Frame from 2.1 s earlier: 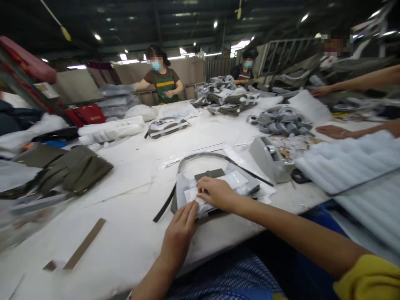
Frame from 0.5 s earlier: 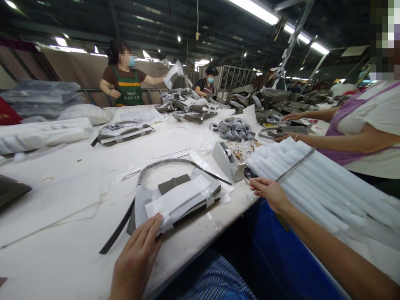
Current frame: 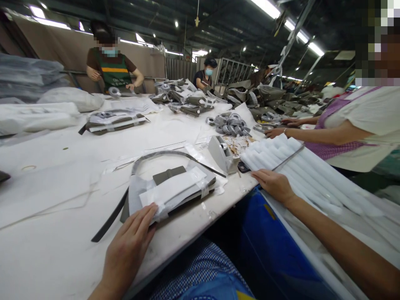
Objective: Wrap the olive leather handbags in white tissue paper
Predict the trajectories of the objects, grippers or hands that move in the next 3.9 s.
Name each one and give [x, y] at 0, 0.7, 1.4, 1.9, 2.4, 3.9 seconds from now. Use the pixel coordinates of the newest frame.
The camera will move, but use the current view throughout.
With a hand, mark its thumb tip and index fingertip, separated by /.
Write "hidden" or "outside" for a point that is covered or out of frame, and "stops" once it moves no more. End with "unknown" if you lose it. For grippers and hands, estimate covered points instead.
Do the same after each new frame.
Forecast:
olive leather handbag with white wrapping: [172, 190] [168, 194] [161, 194] [160, 194] [164, 194] [169, 190]
piece of clear tape: [249, 175] [169, 215] [153, 212] [153, 213] hidden hidden
left hand: [153, 225]/[156, 207] [146, 235]/[150, 201] [158, 231]/[149, 202] [157, 222]/[151, 201] [157, 222]/[147, 203] [154, 221]/[155, 202]
right hand: [254, 176]/[251, 176] [172, 223]/[181, 215] [163, 214]/[162, 214] [159, 212]/[162, 214] unknown

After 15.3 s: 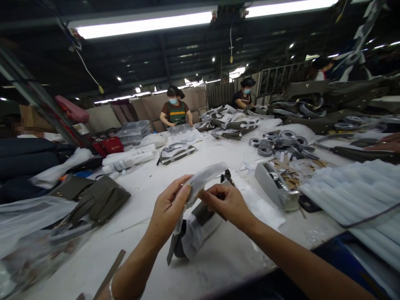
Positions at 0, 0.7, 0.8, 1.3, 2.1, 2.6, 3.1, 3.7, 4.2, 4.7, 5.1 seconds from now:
olive leather handbag with white wrapping: [200, 221] [198, 223] [198, 224] [200, 219] [204, 220] [205, 223] [211, 217] [201, 222] [201, 217] [202, 220] [208, 213]
coiled wrapped shoulder strap: hidden hidden hidden hidden [203, 178] [205, 178] [206, 177] [200, 182] [197, 180] [193, 182] [202, 177]
brown and white paper strip: [203, 195] [195, 192] [193, 189] [198, 186] [199, 193] [200, 193] [205, 195] [197, 198] [193, 196] [189, 197] [200, 190]
piece of clear tape: hidden hidden hidden hidden hidden hidden hidden hidden hidden [296, 209] [237, 208]
left hand: [189, 185]/[193, 178] [195, 199]/[196, 184] [195, 201]/[198, 184] [196, 188]/[177, 167] [205, 196]/[201, 188] [201, 200]/[204, 189] [205, 207]/[206, 183] [205, 199]/[197, 186] [200, 196]/[191, 187] [196, 195]/[186, 185] [201, 196]/[193, 183]
right hand: [202, 193]/[204, 199] [207, 195]/[200, 196] [204, 194]/[198, 194] [202, 190]/[197, 193] [210, 197]/[205, 190] [209, 194]/[206, 191] [212, 192]/[209, 195] [224, 193]/[218, 191] [287, 182]/[286, 188] [296, 205]/[298, 209] [241, 206]/[239, 210]

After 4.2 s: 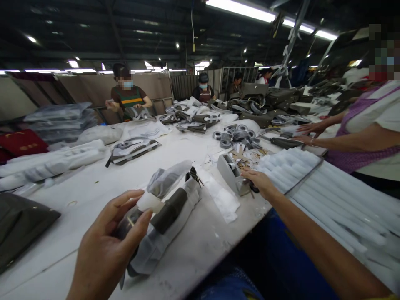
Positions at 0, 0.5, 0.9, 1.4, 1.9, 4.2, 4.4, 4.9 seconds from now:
olive leather handbag with white wrapping: [164, 221] [164, 224] [173, 214] [172, 221] [181, 207] [171, 200] stops
coiled wrapped shoulder strap: [157, 181] [153, 183] [162, 177] [163, 181] [169, 184] [162, 188] stops
brown and white paper strip: [149, 203] [146, 204] [154, 197] [156, 204] [162, 209] hidden hidden hidden
piece of clear tape: hidden [248, 194] [195, 212] [161, 212] [169, 213] hidden hidden hidden
left hand: [149, 208]/[140, 195] [145, 207]/[134, 194] [152, 206]/[142, 191] [154, 216]/[149, 204] [163, 226]/[155, 208] unknown
right hand: [241, 172]/[241, 176] [248, 191]/[249, 193] [199, 209]/[198, 212] [161, 210]/[166, 213] [166, 211]/[170, 198] [250, 163]/[251, 160] [246, 166]/[247, 163] [245, 150]/[247, 150]

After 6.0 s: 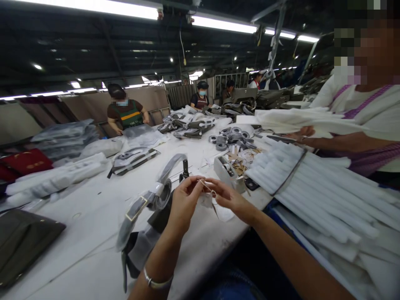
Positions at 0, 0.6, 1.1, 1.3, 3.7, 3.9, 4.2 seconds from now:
small hang tag with loop: [208, 198] [218, 198] [214, 207] [220, 212] hidden hidden hidden
left hand: [205, 180]/[205, 178] [211, 187]/[213, 181] [215, 189]/[218, 182] [215, 185]/[217, 179] unknown
right hand: [215, 198]/[206, 180] [223, 206]/[218, 185] [222, 209]/[217, 186] [218, 207]/[213, 188] unknown

